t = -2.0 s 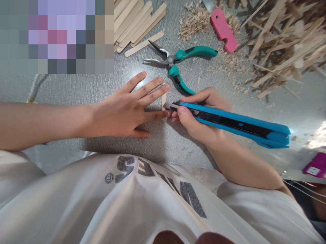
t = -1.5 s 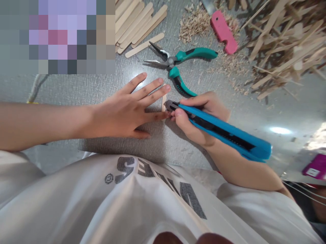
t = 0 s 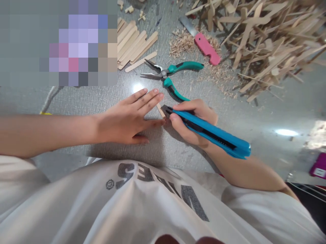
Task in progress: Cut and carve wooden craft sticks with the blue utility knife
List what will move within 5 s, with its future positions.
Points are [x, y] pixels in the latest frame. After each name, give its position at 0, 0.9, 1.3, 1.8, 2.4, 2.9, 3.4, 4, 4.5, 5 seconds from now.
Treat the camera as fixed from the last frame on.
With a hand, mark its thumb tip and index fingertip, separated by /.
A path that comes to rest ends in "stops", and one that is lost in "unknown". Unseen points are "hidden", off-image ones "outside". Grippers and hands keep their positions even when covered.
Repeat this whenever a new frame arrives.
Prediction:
blue utility knife: [208, 132] [205, 134] [202, 135] [200, 142] [221, 128] [224, 125] [216, 135] [194, 145] [192, 143] [190, 139]
wooden craft stick: [160, 109] [161, 109] [161, 109] [161, 109] [166, 104] [167, 102] [163, 105] [154, 112] [151, 114] [148, 115]
left hand: [146, 139]/[163, 120] [147, 140]/[161, 121] [147, 139]/[162, 120] [148, 140]/[163, 124] [151, 130]/[172, 124] [143, 101]/[161, 104] [144, 115]/[170, 100] [151, 103]/[152, 104] [148, 107]/[143, 112] [144, 108]/[135, 113]
right hand: [169, 116]/[172, 113] [168, 118]/[170, 115] [167, 119]/[165, 114] [163, 118]/[162, 124] [179, 113]/[181, 108] [180, 111]/[183, 106] [176, 118]/[178, 111] [163, 126]/[161, 128] [160, 133]/[155, 128] [163, 130]/[155, 127]

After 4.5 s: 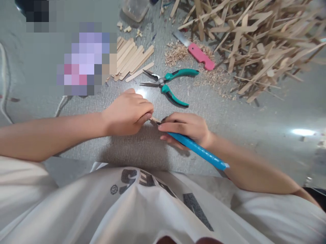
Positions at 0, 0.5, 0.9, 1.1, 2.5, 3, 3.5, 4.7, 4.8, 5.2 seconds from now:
blue utility knife: [193, 146] [191, 142] [191, 142] [191, 142] [191, 147] [190, 148] [191, 150] [188, 152] [189, 152] [191, 153]
left hand: [149, 113]/[144, 118] [146, 113]/[136, 119] [147, 113]/[138, 120] [148, 114]/[138, 120] [150, 112]/[141, 118] [148, 112]/[138, 119] [147, 112]/[137, 119] [145, 111]/[141, 120] stops
right hand: [161, 137]/[156, 132] [164, 134]/[156, 131] [165, 134]/[157, 132] [165, 135]/[156, 132] [163, 136]/[153, 134] [165, 136]/[154, 134] [166, 137]/[155, 135] [153, 133]/[167, 147] [155, 134]/[158, 146] [161, 140]/[152, 136]

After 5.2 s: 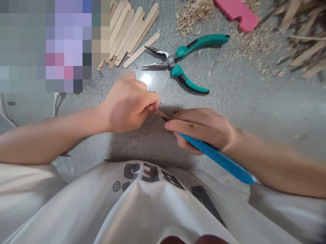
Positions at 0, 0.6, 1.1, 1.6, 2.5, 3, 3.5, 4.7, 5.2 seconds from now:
blue utility knife: [209, 151] [207, 158] [204, 157] [198, 154] [202, 156] [203, 157] [195, 154] [197, 149] [191, 150]
wooden craft stick: [159, 113] [158, 113] [157, 111] [156, 110] [157, 111] [156, 111] [157, 109] [157, 107] [158, 105]
left hand: [151, 103]/[144, 113] [152, 103]/[144, 113] [151, 103]/[144, 112] [152, 101]/[142, 110] [154, 103]/[142, 111] [152, 104]/[143, 113] [153, 102]/[142, 111] [154, 99]/[140, 109] [154, 97]/[140, 108]
right hand: [170, 136]/[160, 131] [172, 139]/[156, 134] [173, 135]/[157, 135] [165, 132]/[158, 134] [171, 133]/[151, 128] [173, 135]/[155, 127] [172, 130]/[153, 129] [166, 129]/[157, 126] [171, 127]/[153, 126]

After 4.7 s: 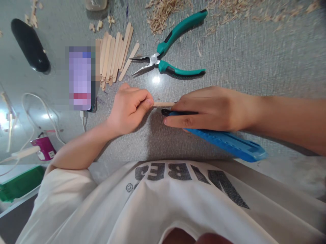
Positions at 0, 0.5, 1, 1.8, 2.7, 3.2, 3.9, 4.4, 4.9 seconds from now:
blue utility knife: [214, 136] [207, 139] [205, 135] [209, 139] [241, 118] [221, 97] [195, 69] [201, 96] [201, 94]
wooden craft stick: [159, 104] [159, 103] [157, 98] [160, 104] [159, 108] [158, 103] [156, 99] [157, 94] [158, 95]
left hand: [153, 98]/[145, 111] [153, 97]/[144, 110] [150, 92]/[145, 109] [153, 100]/[147, 112] [152, 103]/[148, 112] [150, 99]/[148, 109] [149, 97]/[146, 105] [154, 96]/[148, 102] [157, 98]/[148, 105]
right hand: [173, 122]/[167, 123] [178, 120]/[160, 123] [178, 117]/[170, 120] [175, 134]/[164, 125] [182, 126]/[168, 110] unknown

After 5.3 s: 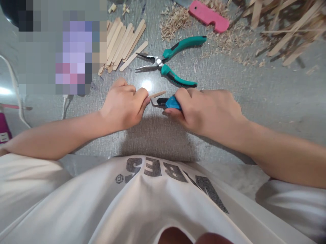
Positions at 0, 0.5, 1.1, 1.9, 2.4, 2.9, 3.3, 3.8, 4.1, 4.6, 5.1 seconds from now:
blue utility knife: [187, 105] [186, 106] [184, 106] [181, 106] [180, 105] [184, 107] [183, 107] [184, 107] [182, 107] [179, 105] [178, 105]
wooden craft stick: [153, 96] [153, 97] [152, 96] [150, 93] [150, 91] [151, 97] [151, 96] [152, 96] [151, 96] [149, 91] [148, 89]
left hand: [149, 99]/[141, 106] [148, 100]/[140, 105] [146, 100]/[141, 107] [143, 99]/[139, 109] [144, 98]/[138, 108] [146, 99]/[139, 106] [146, 99]/[139, 106] [146, 100]/[138, 107] [146, 100]/[139, 108] [142, 99]/[138, 108] [142, 97]/[138, 107]
right hand: [164, 109]/[176, 101] [167, 107]/[176, 101] [166, 106]/[175, 101] [162, 106]/[173, 102] [161, 106]/[173, 101] [166, 108]/[176, 102] [165, 106]/[173, 102] [164, 106]/[174, 102] [164, 107]/[174, 103] [159, 107]/[171, 102] [158, 106]/[170, 100]

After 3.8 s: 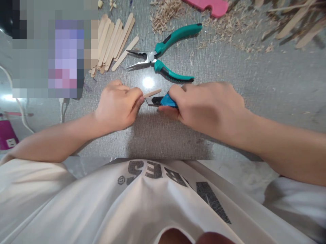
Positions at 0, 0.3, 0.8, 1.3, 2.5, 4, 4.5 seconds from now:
wooden craft stick: [148, 95] [147, 95] [145, 90] [143, 87] [146, 94] [148, 96] [148, 97]
right hand: [162, 104]/[172, 99] [161, 105]/[173, 100] [156, 105]/[170, 99] [155, 105]/[168, 97] [161, 108]/[175, 102] stops

